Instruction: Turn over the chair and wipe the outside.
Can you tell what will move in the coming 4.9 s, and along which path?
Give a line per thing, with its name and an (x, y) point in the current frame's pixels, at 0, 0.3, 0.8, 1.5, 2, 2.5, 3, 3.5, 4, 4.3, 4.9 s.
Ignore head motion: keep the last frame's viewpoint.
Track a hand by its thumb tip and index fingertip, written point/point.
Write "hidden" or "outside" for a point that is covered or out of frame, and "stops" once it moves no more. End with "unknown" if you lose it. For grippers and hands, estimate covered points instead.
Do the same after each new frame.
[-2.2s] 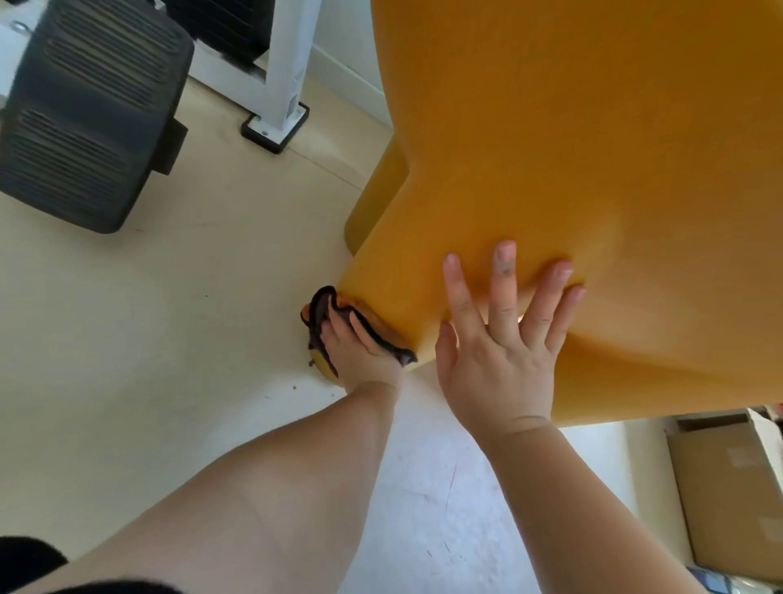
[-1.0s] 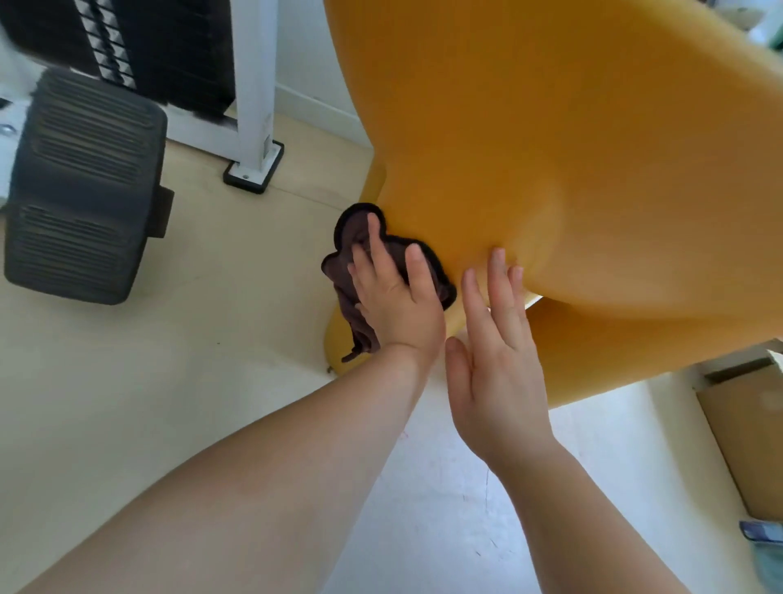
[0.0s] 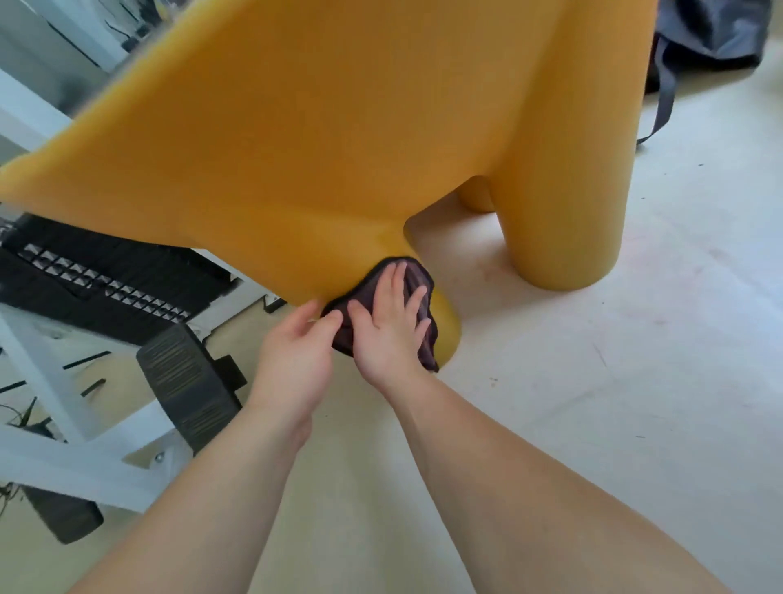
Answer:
purple towel with black trim: (385, 311) (429, 264) (429, 268) (451, 326) (443, 312) (454, 246) (687, 111) (637, 190) (659, 141) (634, 209) (643, 247)
left hand: (334, 307)/(310, 290) (328, 249)/(280, 276) (323, 261)/(279, 274) (315, 273)/(287, 274) (303, 279)/(290, 277) (399, 292)/(316, 274) (613, 20)/outside outside outside (626, 16)/outside (625, 80)/(712, 1)
right hand: (355, 299)/(391, 258) (366, 268)/(388, 232) (366, 269)/(381, 227) (423, 279)/(439, 283) (415, 275)/(436, 279) (446, 255)/(445, 232) (613, 97)/(635, 29) (640, 127)/(651, 137) (654, 91)/(630, 79) (632, 173)/(634, 167) (649, 197)/(632, 216)

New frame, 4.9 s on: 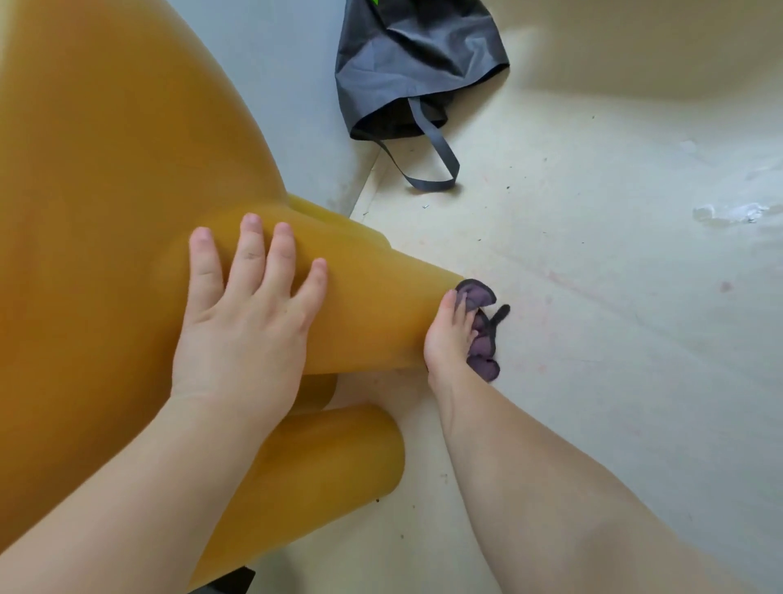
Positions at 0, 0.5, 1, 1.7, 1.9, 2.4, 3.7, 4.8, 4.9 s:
purple towel with black trim: (480, 328) (479, 301) (356, 348) (386, 362) (418, 364) (444, 343) (189, 553) outside outside
left hand: (316, 326)/(335, 243) (311, 331)/(336, 247) (224, 410)/(216, 336) (99, 513)/(112, 428) (169, 492)/(194, 409) (266, 418)/(293, 344) outside outside outside
right hand: (453, 293)/(462, 292) (456, 268)/(457, 274) (283, 350)/(319, 294) (345, 333)/(386, 314) (405, 334)/(434, 339) (433, 317)/(455, 319) (193, 545)/(184, 528) outside outside

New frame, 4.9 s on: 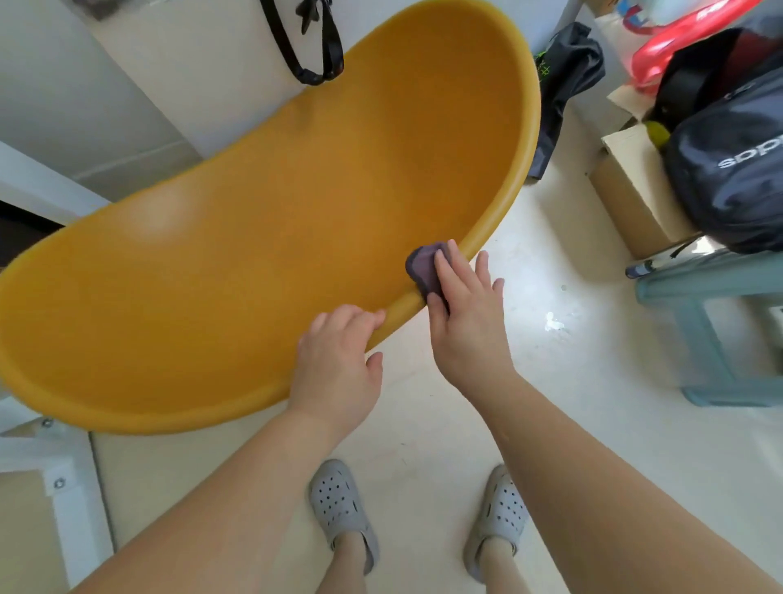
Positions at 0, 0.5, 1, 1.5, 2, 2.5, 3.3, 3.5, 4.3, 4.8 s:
purple towel with black trim: (428, 272) (364, 349) (463, 264) (286, 394) (228, 396) (86, 419) (40, 401) (168, 420) (443, 270) (513, 127)
left hand: (377, 357)/(380, 318) (324, 377)/(303, 349) (325, 389)/(301, 347) (155, 447)/(86, 403) (60, 473)/(50, 401) outside outside (63, 432)/(78, 373) (415, 243)/(405, 225) (463, 216)/(429, 217)
right hand: (438, 291)/(435, 256) (328, 363)/(332, 331) (408, 284)/(426, 254) (174, 455)/(216, 391) (226, 415)/(210, 383) (127, 442)/(68, 399) (86, 428)/(6, 383) (215, 435)/(165, 402) (427, 266)/(426, 266) (513, 103)/(523, 50)

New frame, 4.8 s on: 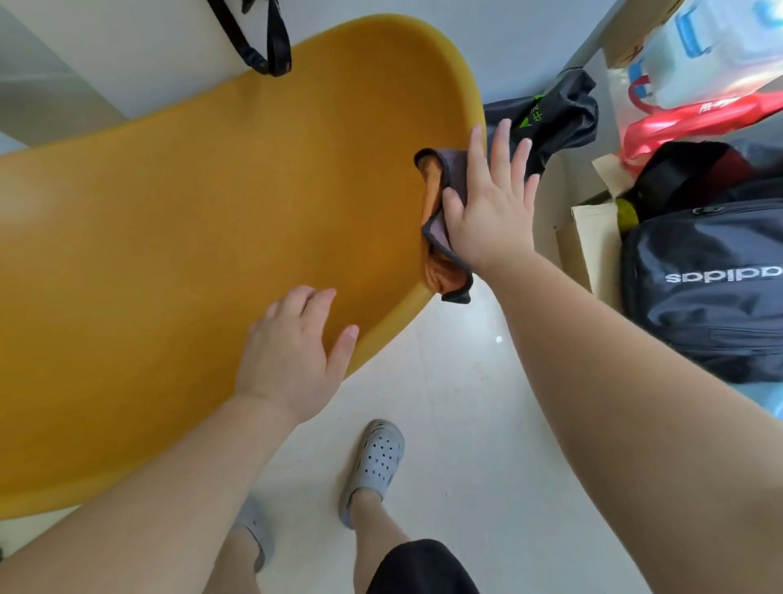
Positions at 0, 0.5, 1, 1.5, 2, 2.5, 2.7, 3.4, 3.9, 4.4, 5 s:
yellow plastic chair: (232, 245) (232, 245) (232, 245) (203, 240) (248, 260) (253, 293) (279, 303) (284, 307) (241, 360) (237, 356) (228, 332)
purple towel with black trim: (448, 218) (456, 156) (464, 139) (453, 343) (392, 396) hidden hidden hidden (425, 266) (438, 313) (363, 203)
left hand: (350, 324)/(328, 297) (345, 323)/(325, 301) (343, 326)/(324, 303) (324, 340)/(380, 311) (343, 339)/(379, 322) (401, 331)/(433, 295) (439, 287)/(470, 242) (404, 216)/(412, 160) (337, 270)/(354, 214) (330, 235)/(321, 196) (198, 182)/(198, 101)
right hand: (451, 193)/(479, 134) (436, 200)/(449, 148) (446, 213)/(469, 139) (471, 341)/(468, 320) (369, 375)/(381, 390) (374, 349)/(393, 369) (427, 316)/(447, 332) (404, 285)/(425, 265) (383, 315)/(389, 258) (415, 352)/(407, 286) (285, 198)/(314, 168)

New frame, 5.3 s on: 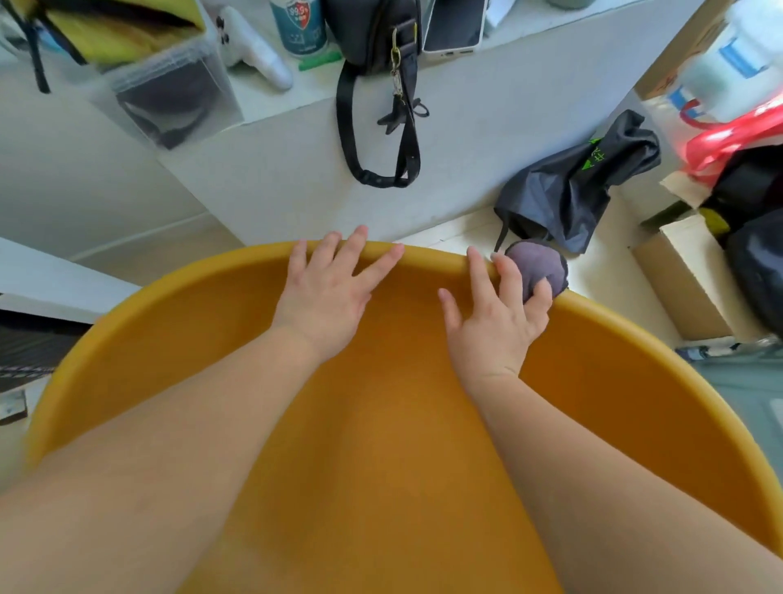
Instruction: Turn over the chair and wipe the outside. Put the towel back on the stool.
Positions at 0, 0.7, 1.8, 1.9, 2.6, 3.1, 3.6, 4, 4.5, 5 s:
yellow plastic chair: (398, 423) (336, 374) (327, 335) (332, 326) (330, 300) stops
purple towel with black trim: (536, 268) (329, 156) (330, 132) (319, 118) (281, 337) outside hidden outside outside outside
left hand: (369, 287)/(395, 237) (220, 230)/(238, 182) (228, 177)/(202, 168) (218, 175)/(184, 149) (267, 330)/(281, 319) outside/(150, 530) unknown
right hand: (445, 287)/(474, 251) (353, 218)/(334, 187) (329, 190)/(293, 128) (328, 176)/(298, 119) (288, 362)/(263, 340) (273, 575)/(313, 409) outside outside outside outside

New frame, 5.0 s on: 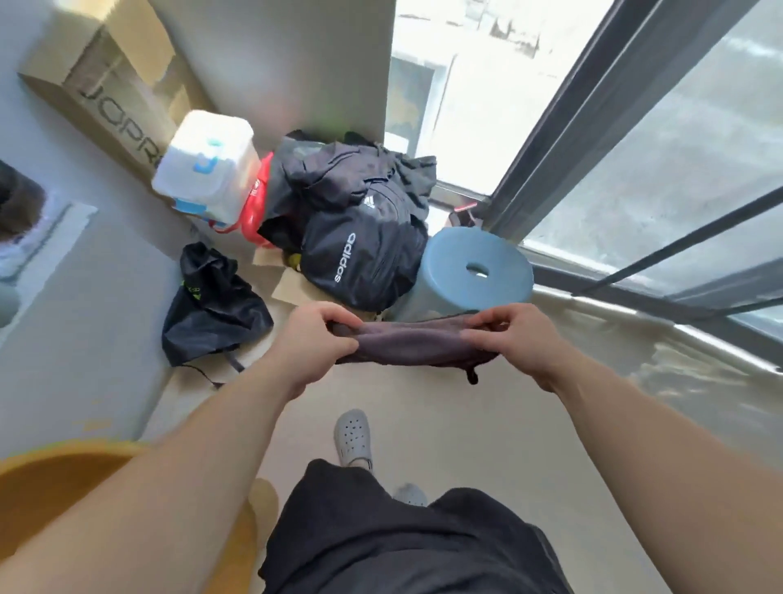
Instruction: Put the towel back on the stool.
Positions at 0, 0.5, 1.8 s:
purple towel with black trim: (414, 343) (507, 255) (480, 273)
left hand: (355, 344)/(362, 327) (443, 241)/(444, 242) (455, 259)/(448, 261)
right hand: (459, 338)/(466, 330) (570, 271)/(573, 278) (469, 293)/(477, 277)

